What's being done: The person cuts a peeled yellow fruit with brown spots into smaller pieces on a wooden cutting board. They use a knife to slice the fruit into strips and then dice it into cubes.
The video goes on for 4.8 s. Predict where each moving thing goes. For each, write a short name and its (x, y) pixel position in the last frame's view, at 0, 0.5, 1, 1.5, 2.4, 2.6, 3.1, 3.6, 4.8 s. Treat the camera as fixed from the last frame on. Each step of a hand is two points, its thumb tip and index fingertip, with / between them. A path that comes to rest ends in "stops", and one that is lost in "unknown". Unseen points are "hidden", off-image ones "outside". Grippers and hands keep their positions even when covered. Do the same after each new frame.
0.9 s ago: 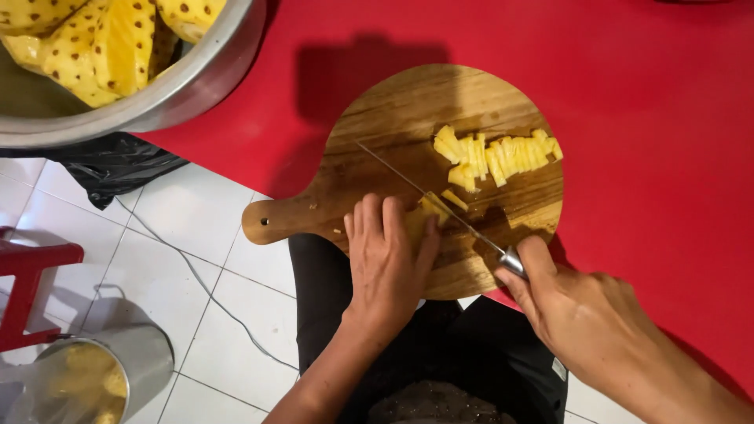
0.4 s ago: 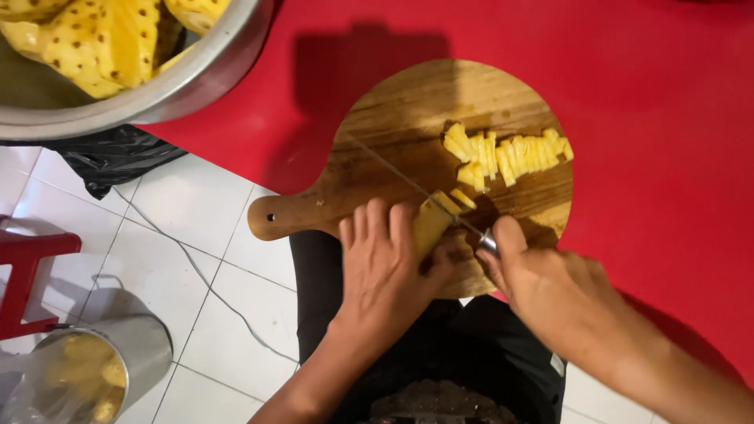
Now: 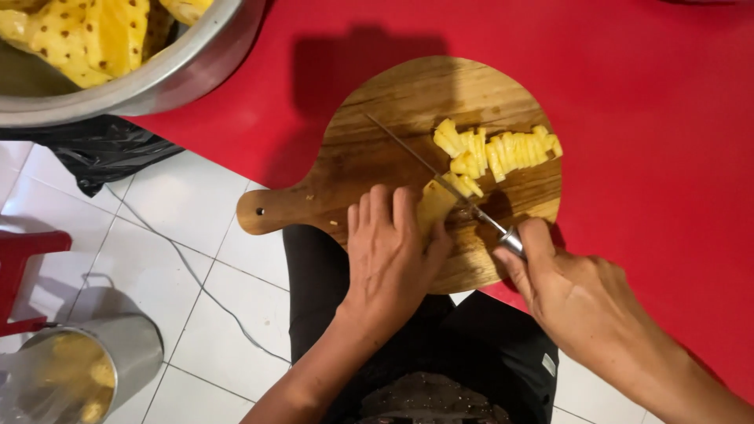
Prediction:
metal-handled kitchen knife: (455, 191) (442, 188) (437, 198) (432, 200) (433, 209) (419, 207) (448, 195) (433, 201) (442, 216)
peeled pineapple strip: (431, 208) (429, 203) (422, 215) (421, 208) (416, 224) (413, 227) (423, 217) (424, 211) (416, 221)
left hand: (436, 223)/(412, 207) (425, 204)/(414, 206) (423, 206)/(401, 218) (421, 201)/(404, 216) (435, 219)/(403, 213) (431, 222)/(399, 221) (436, 209)/(409, 201) (423, 200)/(404, 220) (418, 210)/(390, 233)
right hand: (501, 264)/(533, 256) (489, 264)/(522, 257) (486, 262)/(518, 252) (483, 267)/(515, 252) (483, 279)/(514, 269) (471, 270)/(503, 259) (498, 266)/(532, 257) (485, 272)/(516, 265) (496, 283)/(532, 274)

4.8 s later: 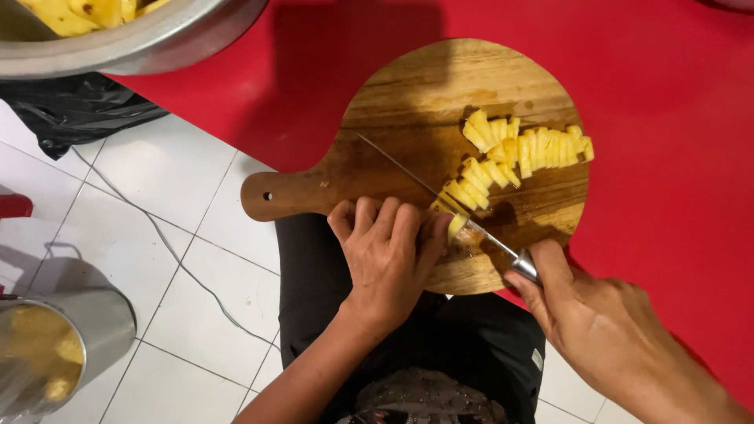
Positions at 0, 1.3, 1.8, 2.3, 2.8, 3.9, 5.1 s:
metal-handled kitchen knife: (459, 214) (436, 212) (449, 203) (449, 219) (435, 215) (435, 206) (494, 275)
left hand: (447, 209)/(415, 233) (444, 228)/(423, 237) (450, 230)/(432, 221) (442, 221)/(427, 219) (442, 221)/(427, 227) (432, 226)/(419, 240) (389, 267)/(378, 274)
right hand: (513, 288)/(551, 281) (487, 286)/(522, 276) (495, 271)/(534, 268) (499, 292)/(531, 287) (487, 281)/(522, 274) (487, 276)/(518, 264) (505, 297)/(532, 283)

